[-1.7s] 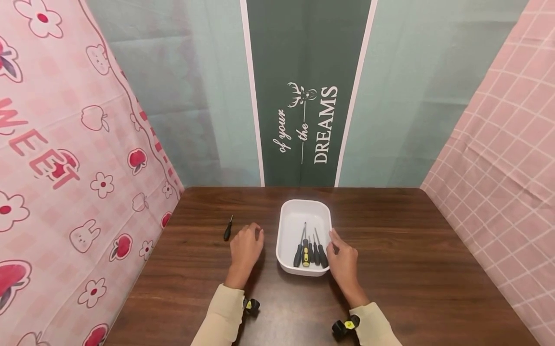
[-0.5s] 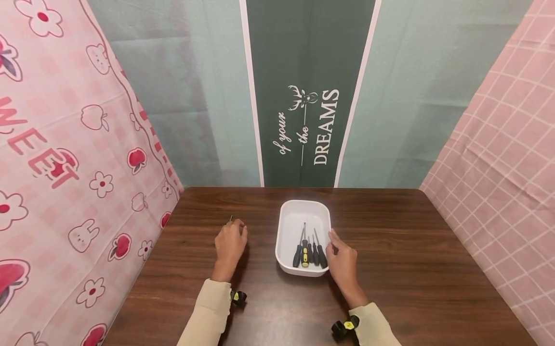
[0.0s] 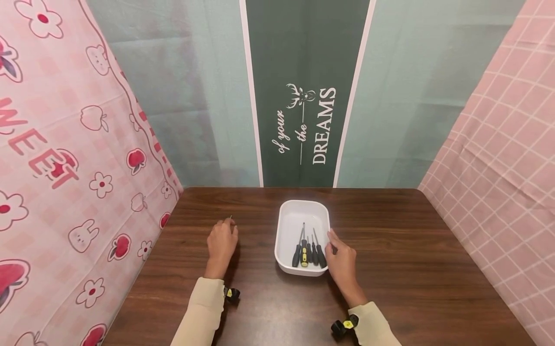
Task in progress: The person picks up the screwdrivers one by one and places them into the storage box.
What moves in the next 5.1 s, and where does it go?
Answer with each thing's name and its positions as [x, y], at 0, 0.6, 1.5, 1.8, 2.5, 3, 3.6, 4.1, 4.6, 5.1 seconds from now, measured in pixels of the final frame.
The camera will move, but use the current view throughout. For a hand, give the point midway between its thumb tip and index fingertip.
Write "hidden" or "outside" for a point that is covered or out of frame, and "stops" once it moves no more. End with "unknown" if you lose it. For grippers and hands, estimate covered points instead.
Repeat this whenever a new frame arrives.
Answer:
left hand: [239, 227] [232, 230] [230, 236] [230, 235] [232, 234] [231, 236] [233, 236] [234, 235] [237, 235] [241, 234]

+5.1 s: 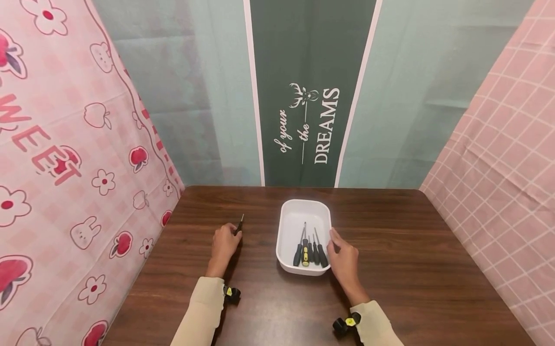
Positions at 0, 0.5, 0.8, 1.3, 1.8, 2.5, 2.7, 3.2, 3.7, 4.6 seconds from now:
small black screwdriver: [239, 226] [241, 225] [243, 223] [245, 225] [250, 224] [254, 225] [254, 224] [257, 225] [258, 227] [269, 232]
left hand: [243, 233] [244, 232] [245, 232] [248, 232] [253, 231] [257, 233] [257, 232] [260, 231] [262, 235] [273, 241]

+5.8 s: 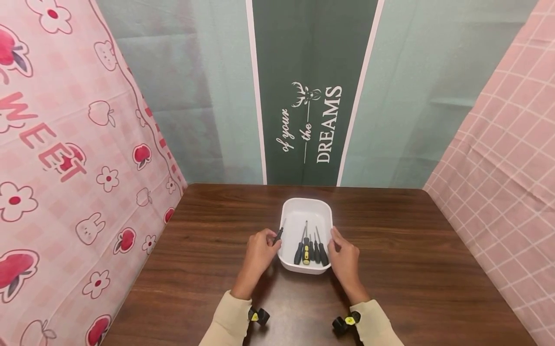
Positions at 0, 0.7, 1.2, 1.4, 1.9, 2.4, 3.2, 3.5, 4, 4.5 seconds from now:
small black screwdriver: [279, 234] [284, 233] [289, 232] [291, 233] [290, 234] [290, 235] [291, 238] stops
left hand: [283, 242] [288, 241] [293, 241] [294, 242] [294, 243] [294, 243] stops

